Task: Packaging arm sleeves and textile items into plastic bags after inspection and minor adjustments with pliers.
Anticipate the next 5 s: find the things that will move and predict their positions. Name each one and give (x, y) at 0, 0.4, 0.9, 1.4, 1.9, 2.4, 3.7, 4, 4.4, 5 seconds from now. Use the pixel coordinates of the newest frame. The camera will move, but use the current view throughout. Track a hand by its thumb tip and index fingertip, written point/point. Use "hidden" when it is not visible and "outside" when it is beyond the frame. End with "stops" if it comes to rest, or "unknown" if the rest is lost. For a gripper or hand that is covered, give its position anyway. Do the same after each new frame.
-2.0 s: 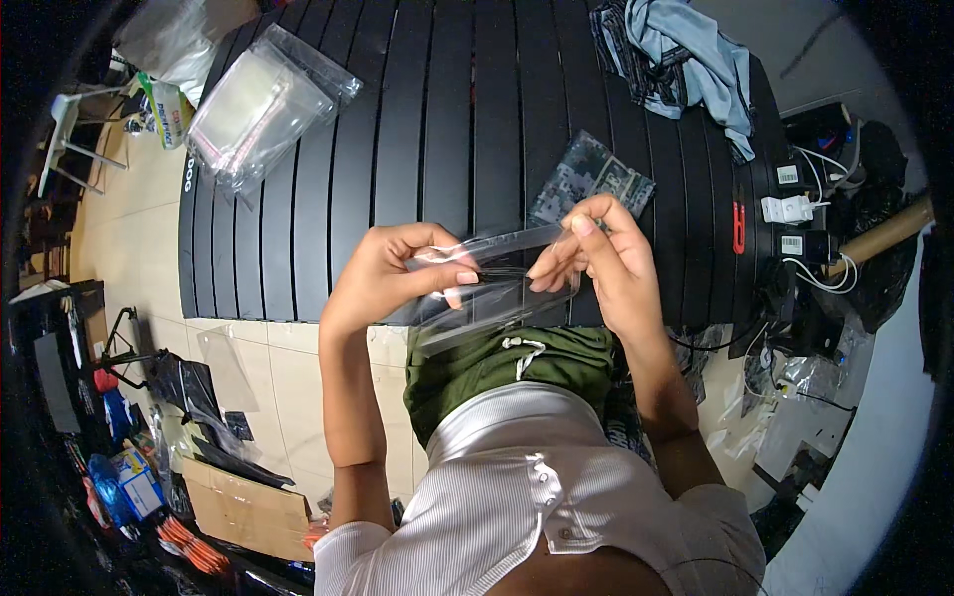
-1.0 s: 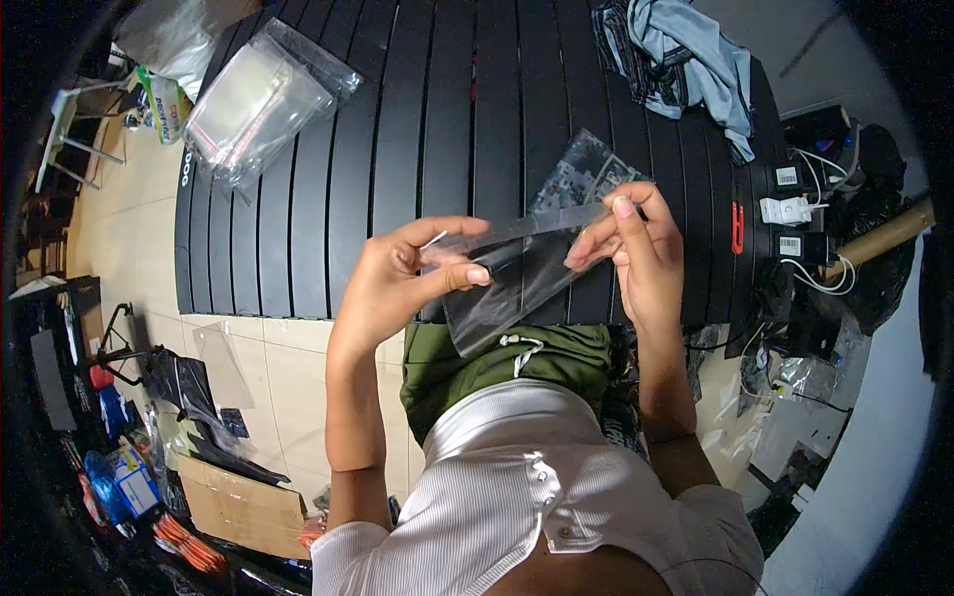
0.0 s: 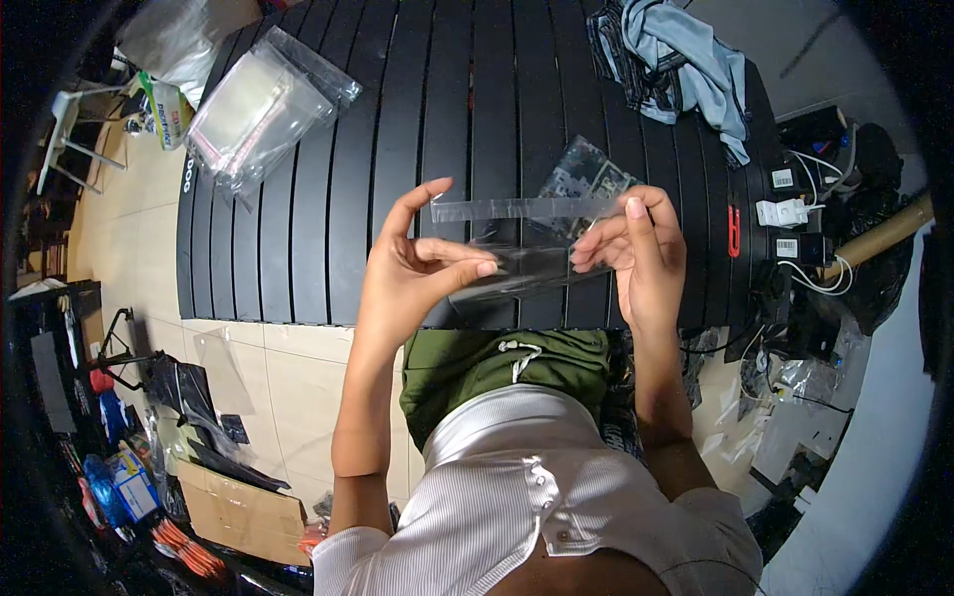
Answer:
clear self-seal plastic bag: (525, 256) (527, 255) (530, 264) (525, 269) (528, 272) (536, 274) (500, 172) (471, 153) (460, 80) (551, 119)
folded camouflage POLICE arm sleeves: (586, 188) (586, 188) (586, 188) (586, 188) (586, 188) (586, 188) (586, 188) (586, 188) (581, 206) (587, 212)
left hand: (484, 264)/(447, 185) (486, 261)/(468, 229) (494, 255)/(490, 258) (493, 265)/(488, 263) (497, 259)/(497, 253) (498, 238)/(474, 196) (470, 182)/(486, 159) (442, 150)/(460, 129) (421, 117)/(418, 96) (539, 149)/(544, 140)
right hand: (637, 199)/(619, 200) (640, 201)/(621, 201) (645, 203)/(625, 203) (599, 259)/(566, 228) (573, 247)/(563, 243) (570, 255)/(573, 259) (520, 207)/(519, 183) (494, 221)/(492, 180) (637, 225)/(651, 218) (620, 213)/(622, 194)

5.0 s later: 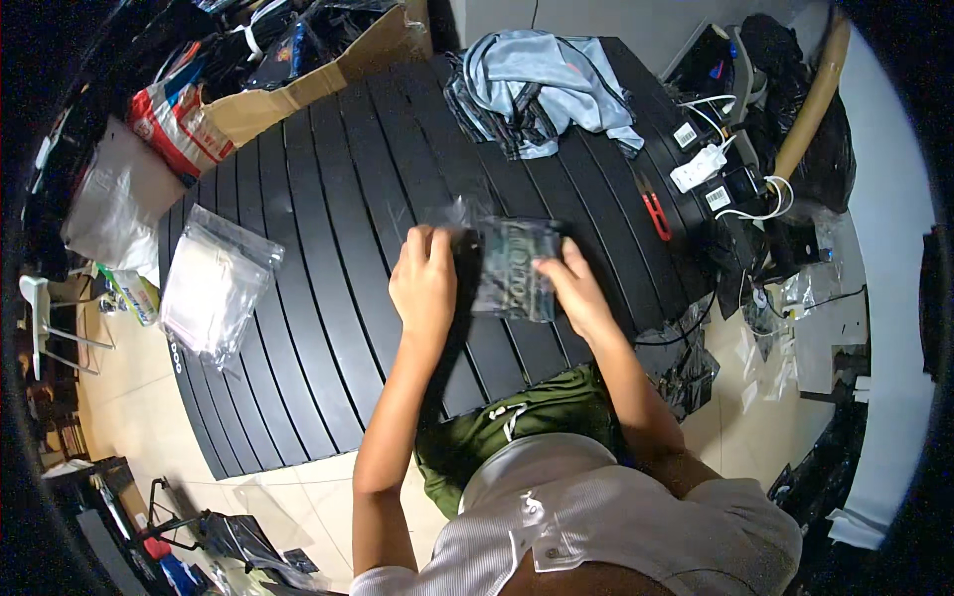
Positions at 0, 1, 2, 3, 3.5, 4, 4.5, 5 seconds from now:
clear self-seal plastic bag: (440, 213) (478, 222) (493, 228) (465, 238) (478, 233) (483, 234) (488, 241) (445, 262)
folded camouflage POLICE arm sleeves: (516, 270) (558, 269) (560, 262) (531, 258) (548, 258) (546, 253) (548, 255) (515, 286)
left hand: (442, 244)/(441, 235) (499, 273)/(514, 234) (517, 313)/(531, 265) (466, 296)/(467, 253) (486, 307)/(497, 262) (515, 320)/(516, 281) (543, 339)/(543, 295) (477, 301)/(441, 261)
right hand: (538, 262)/(535, 242) (575, 256)/(555, 243) (578, 254)/(556, 241) (560, 256)/(536, 241) (558, 263)/(545, 242) (556, 258)/(539, 246) (562, 267)/(540, 257) (526, 322)/(506, 282)

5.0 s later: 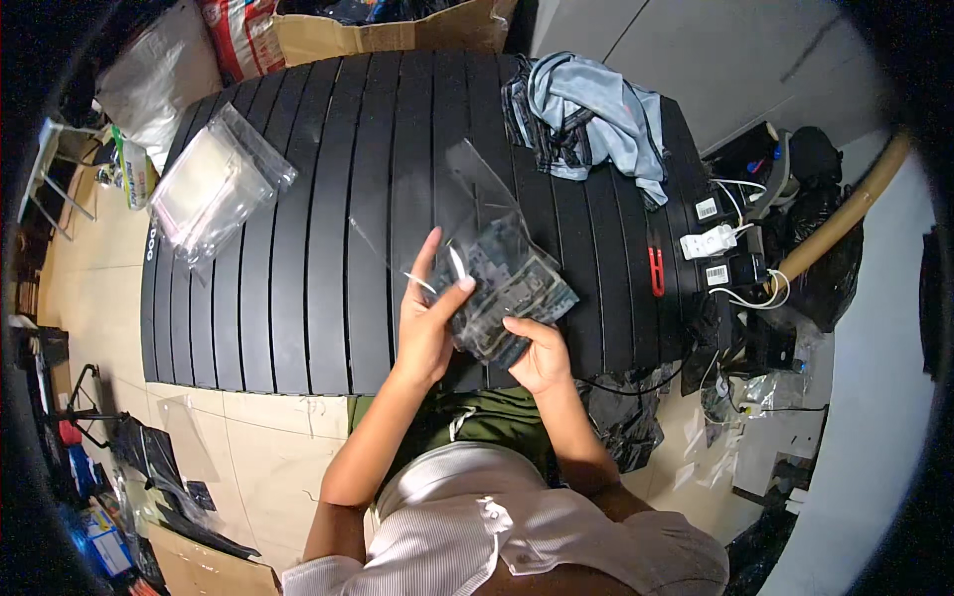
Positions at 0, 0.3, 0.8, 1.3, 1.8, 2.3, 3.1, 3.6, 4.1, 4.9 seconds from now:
clear self-seal plastic bag: (450, 238) (457, 261) (453, 260) (485, 268) (484, 284) (471, 283) (469, 278) (479, 283) (481, 286) (470, 282)
folded camouflage POLICE arm sleeves: (504, 289) (491, 296) (483, 291) (496, 274) (490, 283) (471, 276) (471, 271) (479, 273) (480, 279) (472, 277)
left hand: (469, 285)/(445, 238) (432, 275)/(447, 243) (439, 289)/(441, 242) (477, 308)/(487, 286) (450, 301)/(469, 277) (407, 278)/(456, 266) (404, 260)/(464, 253) (417, 258)/(466, 255) (423, 256)/(471, 262) (435, 254)/(467, 257)
right hand: (506, 324)/(499, 281) (498, 336)/(491, 285) (493, 336)/(490, 288) (517, 337)/(501, 285) (505, 334)/(499, 271) (552, 299)/(513, 286) (478, 344)/(473, 315) (457, 346)/(456, 304) (461, 344)/(452, 310) (459, 362)/(458, 315)

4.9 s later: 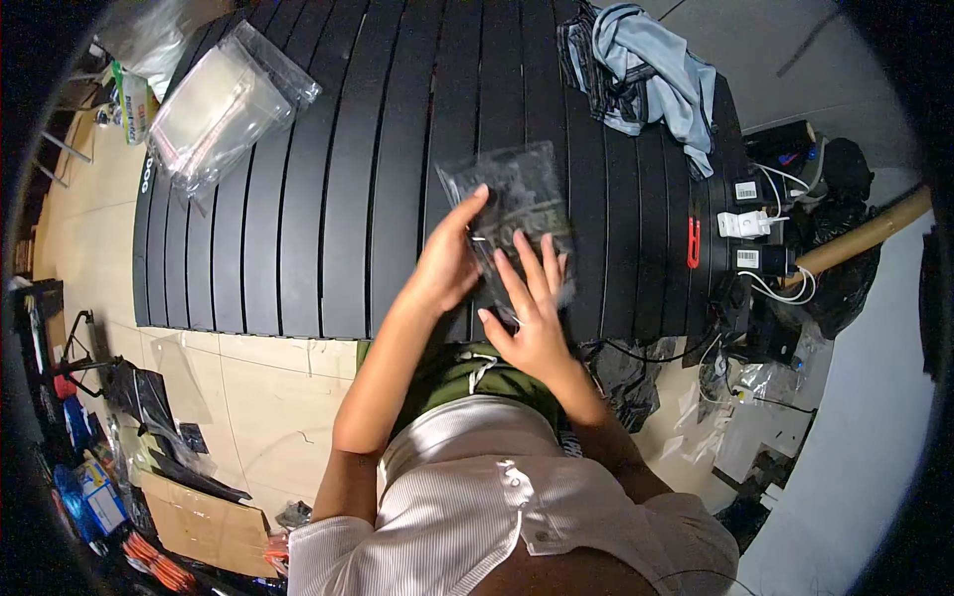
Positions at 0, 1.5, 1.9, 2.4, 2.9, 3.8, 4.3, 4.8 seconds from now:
clear self-seal plastic bag: (514, 223) (478, 279) (475, 289) (469, 301) (471, 298) (476, 299) (483, 299) (489, 286)
folded camouflage POLICE arm sleeves: (517, 219) (478, 296) (476, 305) (469, 310) (471, 307) (475, 309) (482, 310) (488, 297)
thin clear adhesive backing strip: hidden (487, 209) (477, 216) hidden hidden hidden (459, 222) (664, 201)
left hand: (481, 189)/(513, 196) (446, 245)/(444, 223) (437, 243)/(433, 238) (426, 238)/(418, 233) (422, 236)/(419, 228) (429, 237)/(429, 229) (437, 241)/(435, 232) (421, 230)/(417, 216)
right hand: (491, 310)/(497, 259) (526, 248)/(520, 224) (511, 251)/(508, 239) (458, 244)/(455, 230) (456, 235)/(451, 220) (450, 239)/(446, 225) (469, 222)/(469, 218) (711, 205)/(710, 201)

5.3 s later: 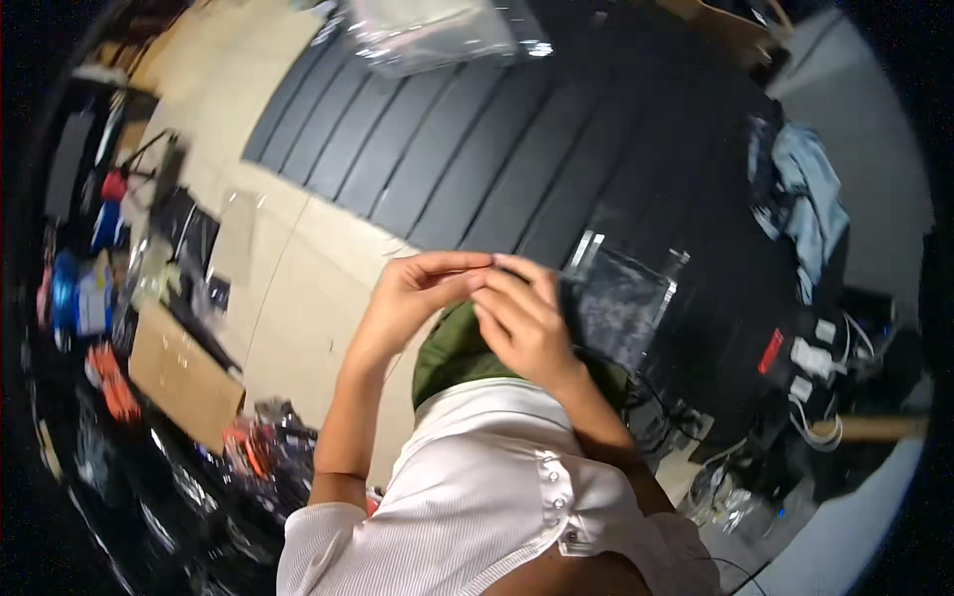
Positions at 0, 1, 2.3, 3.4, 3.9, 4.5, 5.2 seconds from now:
thin clear adhesive backing strip: (629, 280) (394, 258) hidden hidden hidden hidden hidden
left hand: (474, 281)/(483, 262) (390, 263)/(384, 256) (589, 198)/(584, 204) (578, 219)/(580, 213) (575, 233)/(581, 224) (556, 235)/(573, 232) (600, 253)/(601, 227)
right hand: (484, 312)/(480, 292) (558, 350)/(546, 318) (683, 260)/(678, 258) (677, 285)/(675, 277) (675, 296)/(677, 289) (667, 307)/(667, 298) (664, 302)/(677, 291)

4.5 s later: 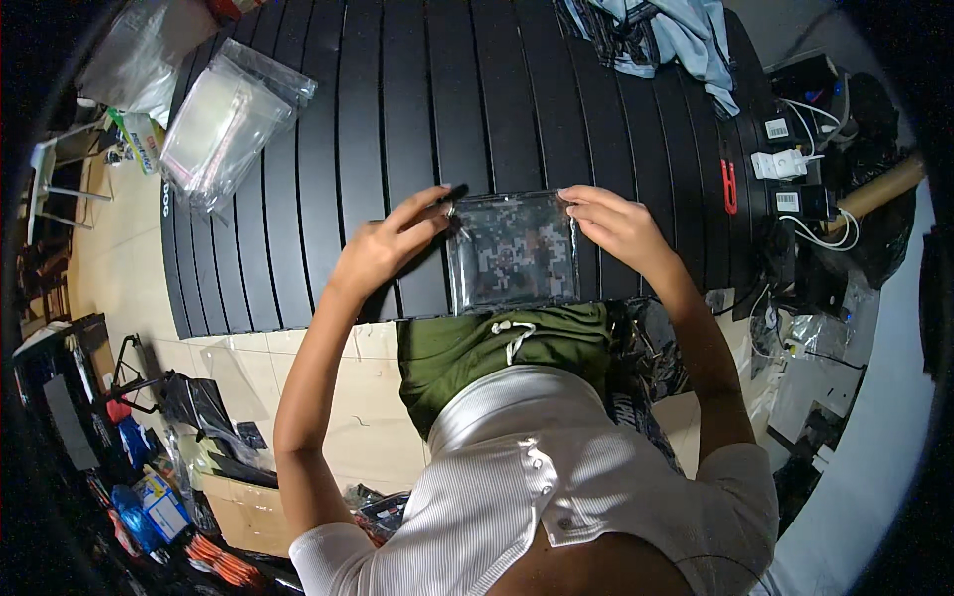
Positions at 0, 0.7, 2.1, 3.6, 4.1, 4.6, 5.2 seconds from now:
clear self-seal plastic bag: (511, 252) (516, 263) (541, 172) (754, 366) (714, 356) hidden hidden
folded camouflage POLICE arm sleeves: (511, 255) (516, 265) (541, 175) (754, 366) (714, 355) hidden hidden
left hand: (428, 234)/(439, 221) (472, 223)/(457, 199) (519, 204)/(504, 159) (725, 315)/(747, 274) (758, 325)/(765, 313) (690, 194)/(694, 179) (665, 177)/(667, 158)
right hand: (583, 220)/(574, 213) (571, 221)/(577, 201) (528, 204)/(528, 156) (746, 362)/(751, 341) (695, 390)/(697, 376) (705, 379)/(705, 388) (610, 19)/outside

